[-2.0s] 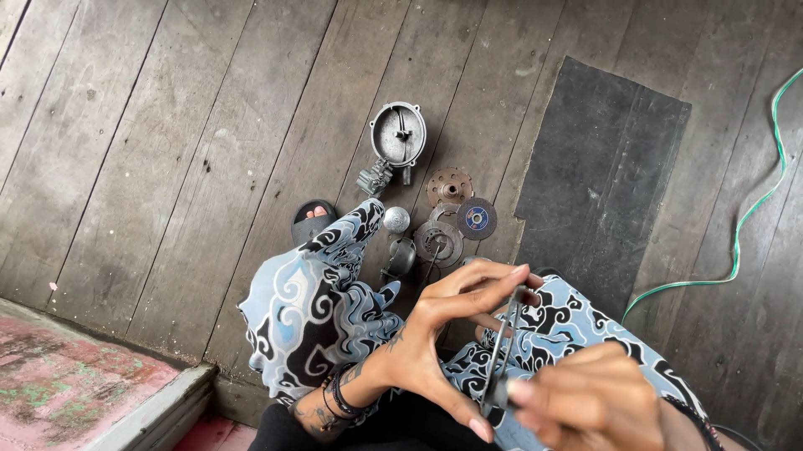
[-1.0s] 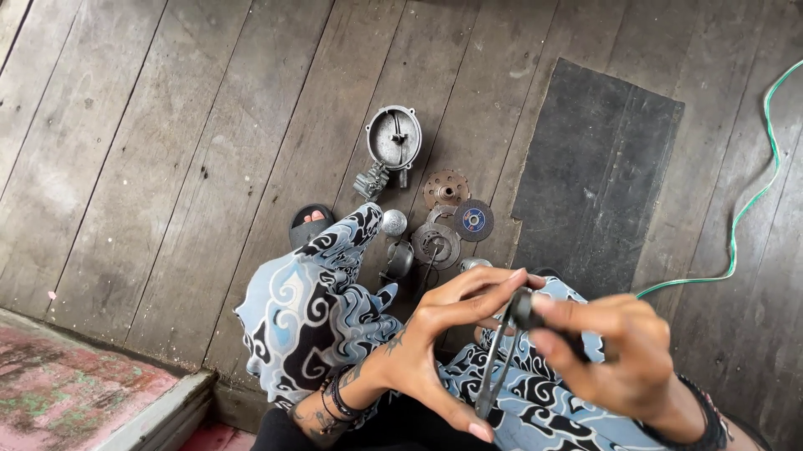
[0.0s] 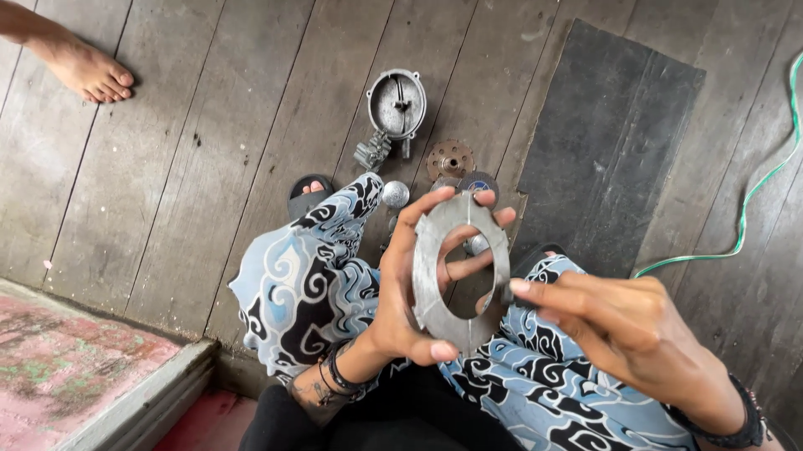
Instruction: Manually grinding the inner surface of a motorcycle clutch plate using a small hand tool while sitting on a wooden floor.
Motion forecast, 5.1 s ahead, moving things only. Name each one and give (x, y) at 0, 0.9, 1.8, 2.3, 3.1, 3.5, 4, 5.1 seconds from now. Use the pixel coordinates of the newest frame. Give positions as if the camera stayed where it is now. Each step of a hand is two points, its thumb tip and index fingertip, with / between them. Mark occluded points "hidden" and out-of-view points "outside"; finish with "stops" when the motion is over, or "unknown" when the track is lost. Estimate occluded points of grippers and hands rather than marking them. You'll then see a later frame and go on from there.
ring-shaped metal clutch plate: (460, 272) (464, 299) (487, 310) (470, 304) (429, 246) (426, 248) (433, 272) (440, 282)
blue-handled wire brush: (552, 304) (597, 364) (586, 379) (592, 372) (563, 239) (584, 208) (590, 211) (610, 229)
left hand: (452, 350)/(453, 191) (439, 376)/(465, 204) (480, 409)/(483, 222) (455, 393)/(473, 210) (387, 272)/(423, 173) (352, 240)/(433, 178) (365, 256)/(451, 195) (378, 266)/(455, 218)
right hand: (555, 323)/(523, 286) (605, 393)/(546, 367) (588, 408)/(537, 398) (553, 418)/(522, 396) (522, 249)/(533, 218) (534, 242)/(541, 221) (493, 298)/(525, 255) (479, 293)/(506, 272)

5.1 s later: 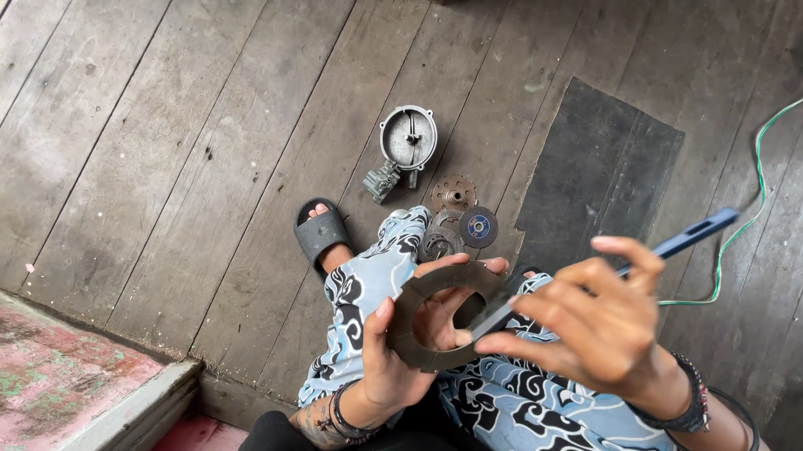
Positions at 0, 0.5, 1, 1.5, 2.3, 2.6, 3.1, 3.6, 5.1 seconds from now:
ring-shaped metal clutch plate: (449, 316) (446, 320) (451, 333) (441, 310) (447, 318) (447, 311) (447, 310) (446, 308) (453, 322)
blue-handled wire brush: (602, 277) (636, 257) (626, 259) (547, 296) (547, 310) (528, 311) (511, 316) (514, 305) (523, 326)
left hand: (393, 298)/(463, 257) (399, 308)/(473, 271) (398, 315)/(482, 303) (394, 303)/(465, 265) (409, 317)/(467, 282) (414, 322)/(469, 270) (413, 311)/(466, 269) (409, 300)/(470, 264) (474, 370)/(484, 282)
right hand: (483, 328)/(509, 310) (512, 296)/(542, 286) (507, 282)/(530, 279) (511, 303)/(521, 292) (517, 290)/(531, 280) (500, 296)/(510, 281) (486, 307)/(489, 291) (496, 297)/(501, 284) (505, 319)/(508, 305)

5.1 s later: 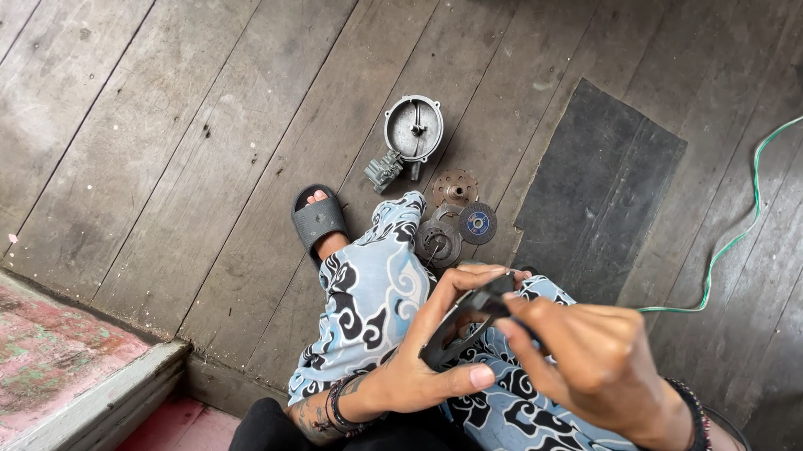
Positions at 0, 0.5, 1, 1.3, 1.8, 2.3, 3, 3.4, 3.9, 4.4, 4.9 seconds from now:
blue-handled wire brush: (533, 330) (517, 332) (528, 312) (523, 317) (515, 336) (507, 348) (493, 360) (535, 313) (537, 307) (561, 266) (542, 300)
left hand: (489, 373)/(499, 283) (489, 370)/(491, 278) (492, 372)/(488, 275) (488, 378)/(484, 272) (496, 416)/(494, 272) (492, 422)/(486, 271) (493, 425)/(488, 270) (491, 420)/(483, 277) (499, 414)/(486, 275) (506, 403)/(485, 272) (510, 409)/(493, 277)
right hand: (514, 321)/(519, 308) (498, 334)/(499, 319) (514, 304)/(519, 293) (508, 309)/(511, 295) (493, 328)/(499, 315) (482, 344)/(484, 327) (472, 357)/(473, 341) (511, 303)/(516, 287) (502, 310)/(501, 293) (519, 285)/(514, 270) (501, 322)/(498, 306)

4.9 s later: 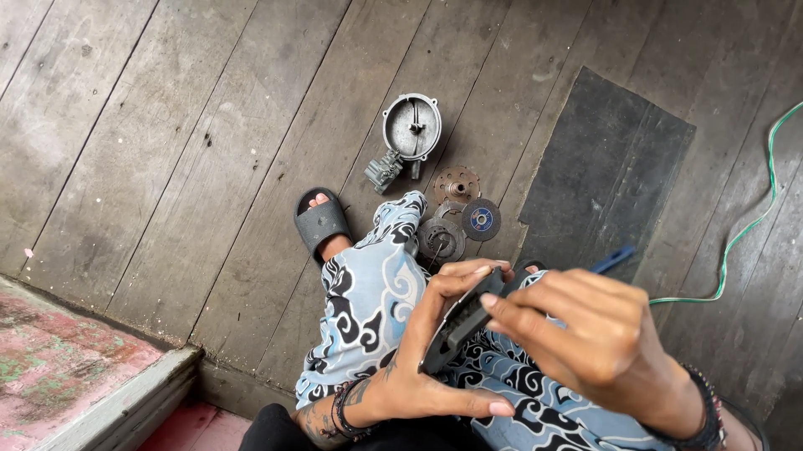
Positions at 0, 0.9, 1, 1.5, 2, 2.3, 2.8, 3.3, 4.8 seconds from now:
blue-handled wire brush: (542, 297) (547, 308) (536, 307) (541, 304) (545, 303) (545, 302) (537, 308) (533, 310) (524, 306)
left hand: (508, 408)/(490, 275) (498, 392)/(478, 280) (503, 392)/(483, 276) (508, 385)/(488, 269) (503, 386)/(485, 275) (504, 385)/(483, 276) (507, 387)/(483, 276) (507, 387)/(483, 269) (505, 394)/(476, 263)
right hand: (501, 320)/(496, 304) (513, 300)/(516, 285) (506, 313)/(508, 293) (513, 305)/(517, 288) (516, 296)/(519, 278) (516, 291)/(516, 277) (508, 310)/(512, 293) (506, 307)/(511, 293) (503, 304)/(512, 291)

